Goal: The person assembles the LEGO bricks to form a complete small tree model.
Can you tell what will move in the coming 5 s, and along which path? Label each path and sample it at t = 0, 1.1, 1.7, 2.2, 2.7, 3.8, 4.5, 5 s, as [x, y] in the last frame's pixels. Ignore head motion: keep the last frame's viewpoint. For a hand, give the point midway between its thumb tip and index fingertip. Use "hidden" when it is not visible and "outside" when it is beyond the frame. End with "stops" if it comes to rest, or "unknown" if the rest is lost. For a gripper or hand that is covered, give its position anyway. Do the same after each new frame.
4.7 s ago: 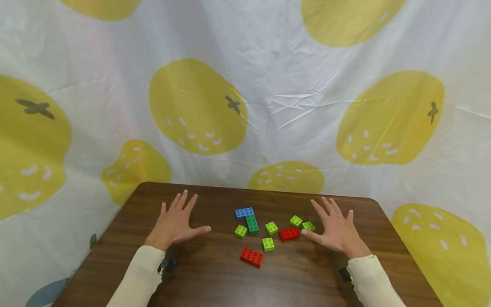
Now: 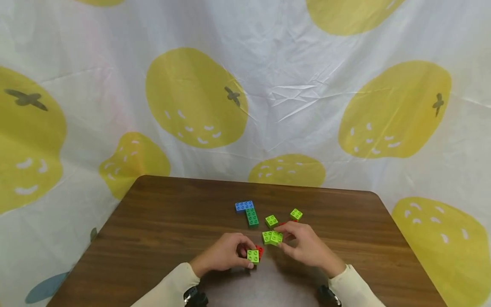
lime green square brick: [253, 256] [256, 269] stops
lime green square brick: [276, 239] [260, 263] stops
right hand: [277, 233] [262, 257] [259, 257] [258, 258] [259, 259] [265, 235] stops

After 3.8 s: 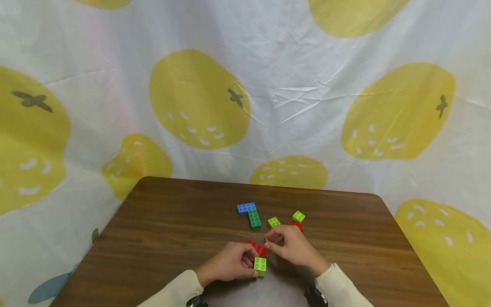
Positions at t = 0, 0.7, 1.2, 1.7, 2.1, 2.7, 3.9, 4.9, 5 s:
lime green square brick: hidden [270, 239] [270, 239] [265, 248] [261, 256] stops
left hand: [260, 261] [260, 262] [260, 262] [259, 261] [259, 261] [260, 262] [259, 256] [258, 242] [259, 243]
right hand: [267, 237] [269, 231] [269, 234] [264, 243] [261, 252] [260, 257] stops

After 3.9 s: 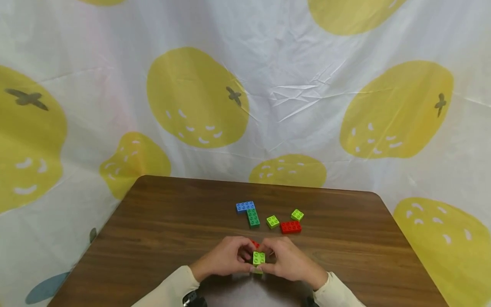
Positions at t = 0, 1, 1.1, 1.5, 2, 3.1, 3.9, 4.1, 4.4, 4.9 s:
red rectangular brick: [255, 244] [251, 245] [251, 245] [252, 243] [248, 238] [247, 247] [248, 251] stops
left hand: [258, 255] [257, 241] [258, 241] [257, 241] [255, 234] [257, 243] [259, 247] stops

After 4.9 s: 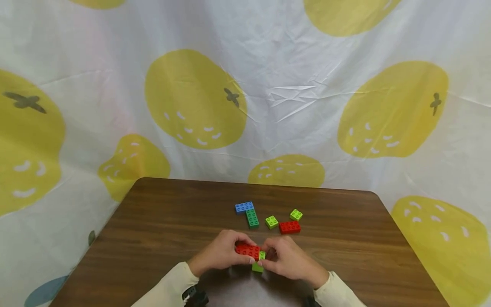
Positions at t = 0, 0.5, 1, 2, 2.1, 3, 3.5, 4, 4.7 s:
red rectangular brick: [289, 227] [289, 227] [289, 227] [287, 228] [287, 228] [280, 237] [274, 249] [272, 253] [270, 251]
right hand: [262, 255] [264, 244] [276, 226] [283, 225] [283, 225] [272, 231] [267, 242] [263, 248] [263, 246]

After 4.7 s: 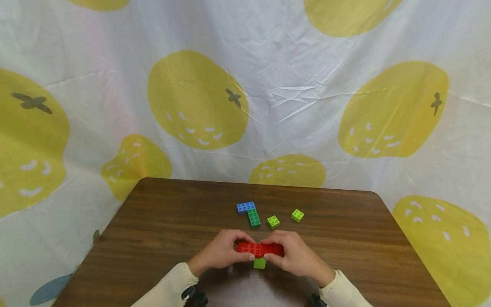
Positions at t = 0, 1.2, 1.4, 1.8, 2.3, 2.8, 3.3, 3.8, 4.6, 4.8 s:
blue rectangular brick: [245, 206] [245, 206] [245, 206] [245, 206] [245, 206] [246, 206] [243, 206] [237, 203] [247, 222] [251, 232]
left hand: [257, 246] [257, 237] [256, 227] [250, 213] [246, 203] [249, 202] [246, 203] [241, 201] [250, 220] [255, 229]

